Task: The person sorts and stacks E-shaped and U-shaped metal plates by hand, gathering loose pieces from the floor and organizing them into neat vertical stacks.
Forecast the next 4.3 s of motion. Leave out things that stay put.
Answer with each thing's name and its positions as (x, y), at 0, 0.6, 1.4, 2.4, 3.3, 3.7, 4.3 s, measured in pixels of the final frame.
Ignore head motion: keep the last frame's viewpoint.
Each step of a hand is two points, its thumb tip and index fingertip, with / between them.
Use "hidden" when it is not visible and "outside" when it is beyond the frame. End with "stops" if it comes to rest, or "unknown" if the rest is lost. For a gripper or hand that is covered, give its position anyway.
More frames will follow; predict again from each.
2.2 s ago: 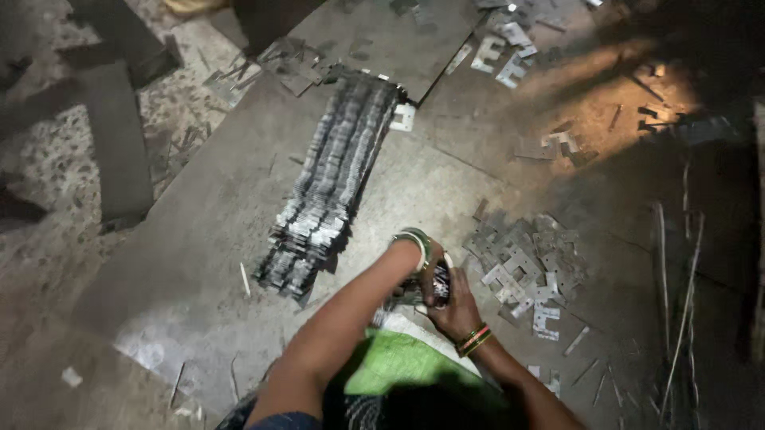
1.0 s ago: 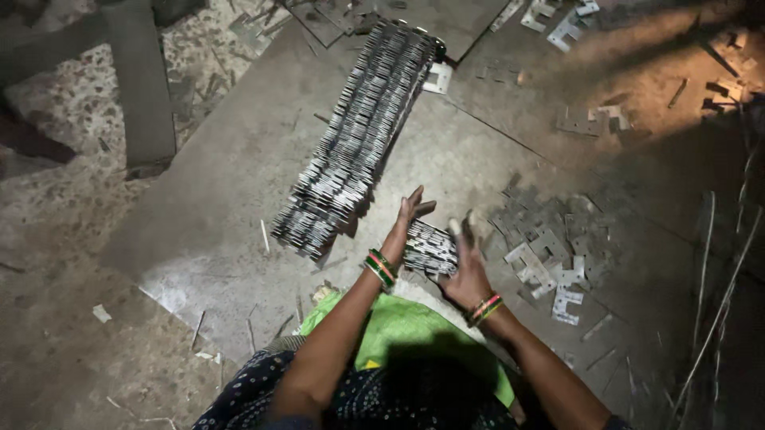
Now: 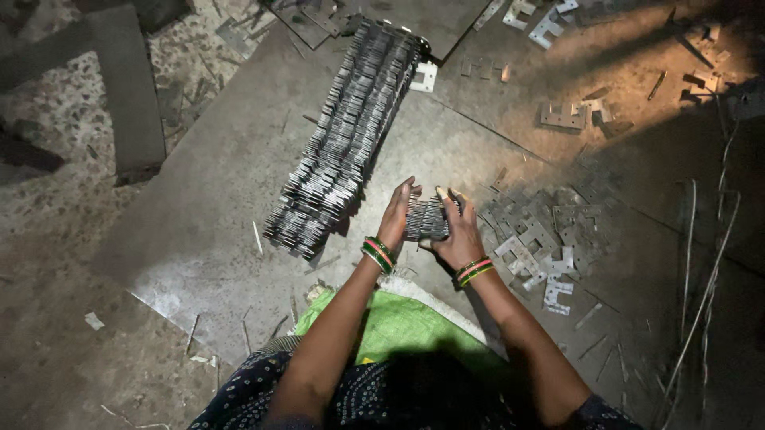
stack of E-shaped metal plates: (427, 219) (420, 184) (445, 147) stops
stack of E-shaped metal plates: hidden hidden hidden (516, 238) (493, 234) (488, 243) (481, 240)
left hand: (402, 188)/(413, 180) (398, 204)/(384, 191) (521, 230)/(518, 210) (503, 203)/(532, 213) (473, 196)/(501, 198) (469, 200)/(501, 216) (481, 209)/(484, 203)
right hand: (427, 245)/(442, 190) (424, 209)/(441, 162) (604, 235)/(590, 202) (601, 277)/(606, 268) (538, 258)/(553, 242) (536, 231)/(555, 218) (559, 238)/(564, 233)

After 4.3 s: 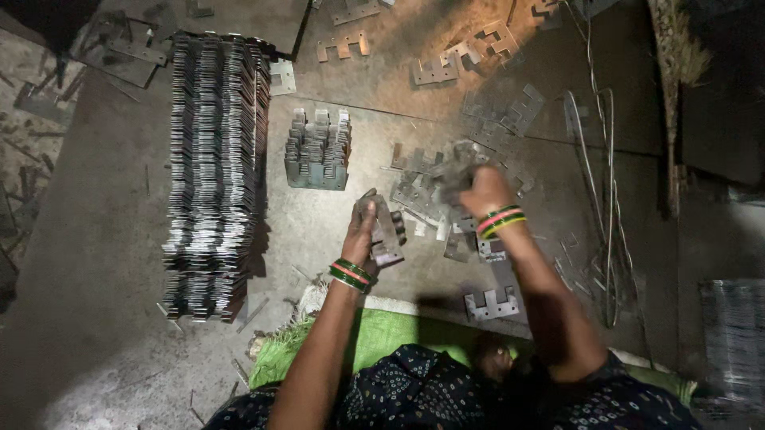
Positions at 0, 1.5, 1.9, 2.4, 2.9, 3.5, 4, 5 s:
stack of E-shaped metal plates: (384, 231) (366, 227) (368, 225) (370, 225) (383, 225) (419, 232) (409, 235) (422, 238)
left hand: (370, 202)/(375, 191) (327, 202)/(359, 186) (331, 201)/(374, 199) (329, 202)/(370, 194) (341, 199)/(381, 197) (388, 200)/(425, 211) (387, 202)/(422, 216) (412, 212)/(431, 215)
right hand: (458, 197)/(461, 190) (431, 182)/(430, 162) (412, 208)/(426, 187) (423, 203)/(427, 187) (440, 216)/(429, 196) (470, 219)/(467, 193) (468, 188)/(468, 184) (493, 230)/(497, 223)

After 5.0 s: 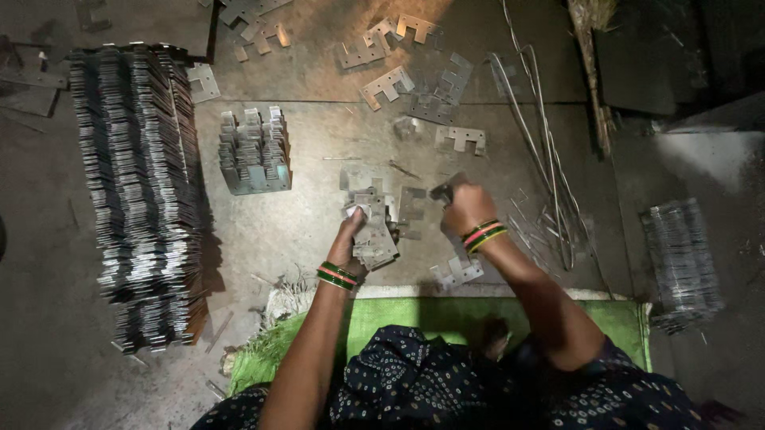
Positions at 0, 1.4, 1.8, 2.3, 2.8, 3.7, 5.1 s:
stack of E-shaped metal plates: (374, 232) (363, 238) (347, 239) (331, 240) (317, 241) (314, 245) (309, 247)
left hand: (358, 209)/(379, 207) (340, 209)/(364, 209) (328, 218)/(351, 214) (319, 226)/(338, 223) (309, 233)/(329, 220) (328, 236)/(312, 212) (328, 269)/(329, 240)
right hand: (445, 210)/(449, 203) (425, 213)/(405, 200) (430, 217)/(420, 212) (373, 236)/(375, 207) (407, 199)/(406, 190) (381, 217)/(382, 202) (319, 276)/(314, 220)

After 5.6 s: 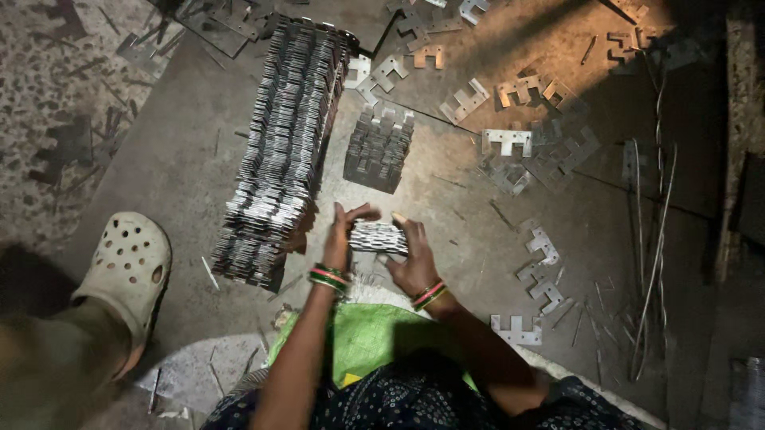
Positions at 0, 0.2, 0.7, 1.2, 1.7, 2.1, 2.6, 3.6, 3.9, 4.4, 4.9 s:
stack of E-shaped metal plates: (379, 236) (373, 232) (370, 226) (365, 181) stops
bent metal rod loop: (650, 236) (650, 236) (650, 236) (650, 236) (650, 236) (645, 211) (676, 144) outside (501, 21) (468, 84) (608, 113)
left hand: (350, 206)/(376, 208) (321, 200)/(348, 182) (338, 192)/(343, 172) (536, 336)/(527, 306) (595, 403)/(616, 393) (473, 375)/(506, 344) (376, 292)/(373, 259) (323, 283)/(330, 263) (345, 290)/(355, 272) (364, 311)/(364, 289) (372, 307)/(374, 286)
right hand: (392, 257)/(401, 218) (381, 252)/(391, 204) (378, 244)/(380, 196) (497, 130)/(486, 119) (719, 278)/(719, 269) (618, 276)/(629, 279) (648, 217)/(670, 216) (476, 17)/(485, 3) (540, 99)/(541, 86) (543, 142)/(542, 125) (654, 192)/(665, 180)

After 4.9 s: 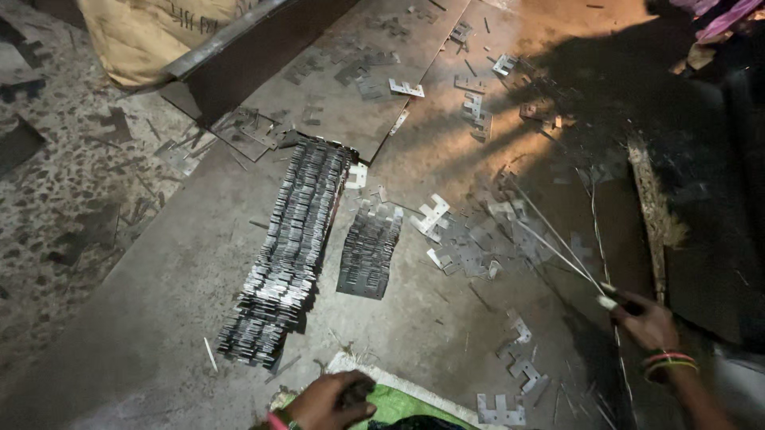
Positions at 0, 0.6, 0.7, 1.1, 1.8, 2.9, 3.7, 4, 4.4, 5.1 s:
bent metal rod loop: (556, 239) (387, 103) (373, 79) (369, 69) (348, 92) (419, 87) (431, 199) (491, 233) (461, 235) (571, 233)
left hand: (370, 412)/(370, 390) (370, 320)/(339, 283) (370, 329)/(342, 287) (370, 337)/(345, 296) (371, 332)/(347, 288) (360, 337)/(348, 304) (361, 335)/(356, 315) (368, 324)/(365, 317) (409, 360)/(402, 341) (466, 313)/(455, 277)
right hand: (603, 303)/(610, 292) (422, 152)/(432, 150) (398, 121)/(410, 121) (392, 107)/(391, 104) (388, 133)/(391, 128) (456, 153)/(458, 135) (482, 265)/(485, 255) (530, 290)/(534, 282) (491, 265)/(490, 256) (577, 306)/(578, 303)

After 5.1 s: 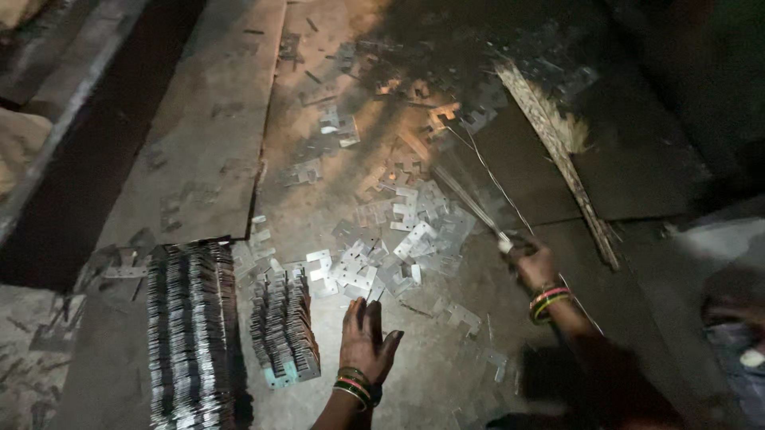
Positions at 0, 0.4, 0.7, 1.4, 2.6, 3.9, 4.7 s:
bent metal rod loop: (460, 191) (525, 158) (494, 78) (477, 127) (360, 81) (613, 229) (539, 176)
long twisted metal wire: (526, 225) (526, 225) (526, 225) (526, 225) (526, 225) (626, 254) (613, 256)
left hand: (397, 335)/(370, 304) (401, 338)/(370, 306) (399, 351)/(369, 317) (402, 353)/(373, 319) (407, 358)/(377, 323) (409, 336)/(379, 306) (414, 340)/(383, 308)
right hand: (509, 251)/(511, 245) (548, 233)/(554, 230) (511, 146)/(516, 142) (496, 194)/(506, 182) (391, 130)/(397, 122) (632, 304)/(648, 286) (564, 246)/(568, 241)

